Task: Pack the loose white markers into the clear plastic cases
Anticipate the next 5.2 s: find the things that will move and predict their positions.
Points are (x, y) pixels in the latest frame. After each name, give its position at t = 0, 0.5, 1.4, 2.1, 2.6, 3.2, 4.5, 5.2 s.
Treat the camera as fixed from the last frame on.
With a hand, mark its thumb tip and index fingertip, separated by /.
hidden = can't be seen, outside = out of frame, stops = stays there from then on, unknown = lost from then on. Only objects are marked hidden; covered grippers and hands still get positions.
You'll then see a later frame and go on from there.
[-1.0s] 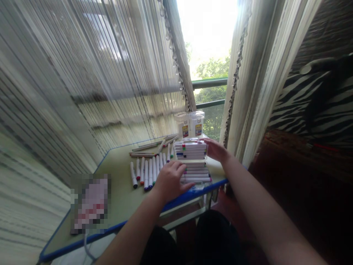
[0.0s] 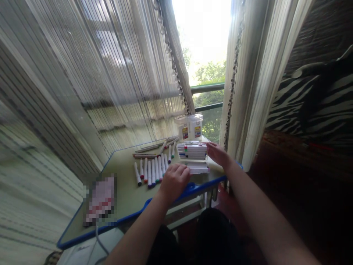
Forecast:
left hand: (191, 174)/(190, 171) (189, 172)/(189, 167) (189, 168)/(189, 160) (191, 170)/(188, 160) (189, 169)/(187, 162) (187, 169)/(188, 162) (185, 170)/(187, 163) (180, 166)/(182, 159)
right hand: (206, 144)/(202, 144) (205, 152)/(201, 150) (205, 167)/(201, 161) (202, 169)/(200, 160) (202, 171)/(200, 160) (202, 172)/(199, 162) (202, 173)/(200, 163) (205, 167)/(204, 158)

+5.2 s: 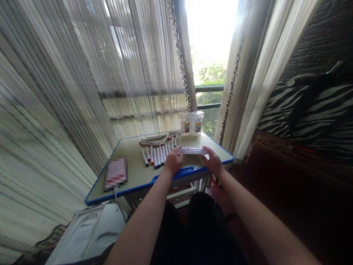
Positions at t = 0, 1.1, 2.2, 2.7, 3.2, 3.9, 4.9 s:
flat clear plastic marker case: (192, 151) (194, 151) (196, 153) (192, 144) (183, 147) (185, 150) (186, 152)
left hand: (182, 152)/(183, 147) (185, 154)/(185, 148) (187, 155)/(185, 148) (191, 162)/(186, 147) (177, 153)/(179, 148) (178, 154)/(171, 141) (187, 164)/(175, 144)
right hand: (202, 155)/(201, 147) (204, 154)/(204, 147) (208, 145)/(206, 142) (192, 154)/(196, 145) (189, 147)/(193, 137) (192, 149)/(197, 140) unknown

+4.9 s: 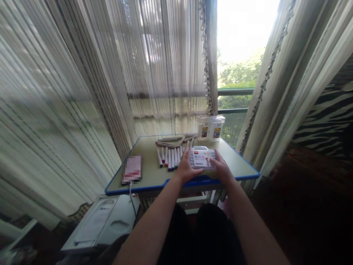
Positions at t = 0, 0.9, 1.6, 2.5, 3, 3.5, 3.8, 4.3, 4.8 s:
flat clear plastic marker case: (202, 158) (152, 144) (144, 141) (146, 141) (146, 141) (147, 141) (147, 142) (146, 146) (146, 148)
left hand: (202, 171)/(191, 148) (156, 154)/(139, 134) (144, 146)/(136, 138) (142, 146)/(139, 141) (142, 146)/(139, 141) (144, 144)/(138, 138) (142, 145)/(139, 143) (137, 145)/(139, 145) (140, 145)/(141, 146)

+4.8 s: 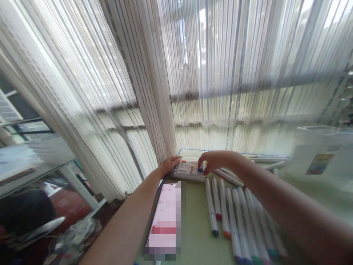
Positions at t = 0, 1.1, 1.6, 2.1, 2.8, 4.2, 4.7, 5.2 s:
clear plastic tub with hinged lid: (313, 154) (313, 154) (313, 154) (311, 145) (307, 139) outside outside (340, 181)
left hand: (182, 160)/(183, 159) (170, 149)/(179, 154) (258, 141)/(251, 143) (313, 151)/(275, 138) (306, 154)/(285, 139) outside/(349, 197) outside/(348, 199) outside/(311, 159)
right hand: (205, 176)/(198, 168) (211, 163)/(208, 164) outside (342, 165)/(317, 158) unknown

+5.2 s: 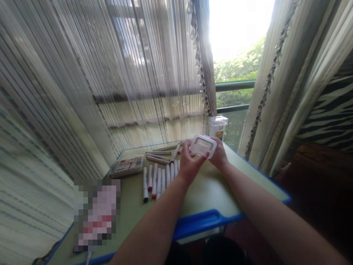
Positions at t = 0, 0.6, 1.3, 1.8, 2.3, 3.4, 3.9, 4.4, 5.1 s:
clear plastic tub with hinged lid: (204, 148) (198, 147) (202, 155) (204, 149) (206, 146) (197, 152) (196, 153) (194, 145) (195, 141)
left hand: (208, 154)/(192, 140) (208, 154)/(181, 136) (182, 137)/(186, 134) (213, 166)/(190, 135) (208, 158)/(199, 145) (180, 153)/(182, 144) (173, 164)/(173, 165) (180, 160)/(177, 160) (184, 152)/(183, 150)
right hand: (203, 149)/(206, 139) (206, 149)/(206, 138) (199, 160)/(200, 145) (199, 161)/(201, 146) unknown

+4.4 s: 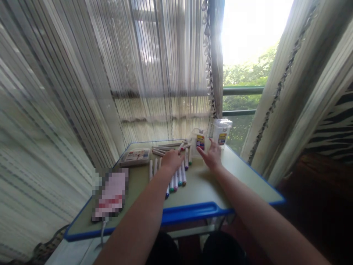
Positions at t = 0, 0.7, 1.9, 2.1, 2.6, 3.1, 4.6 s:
clear plastic tub with hinged lid: (199, 142) (200, 138) (204, 146) (204, 147) (203, 148) (201, 145) (179, 144)
white marker with reddish cap: (181, 146) (181, 146) (181, 146) (181, 146) (181, 146) hidden (191, 165)
left hand: (184, 155)/(181, 156) (190, 148)/(187, 146) (189, 155)/(189, 153) (189, 156)/(188, 154) (187, 159)/(189, 158) (196, 157)/(190, 147) (181, 150)/(175, 141)
right hand: (198, 148)/(208, 138) (198, 152)/(202, 139) (208, 153)/(206, 144) (207, 153)/(206, 144) (206, 155)/(203, 145) (204, 157)/(199, 146) (189, 165)/(185, 163)

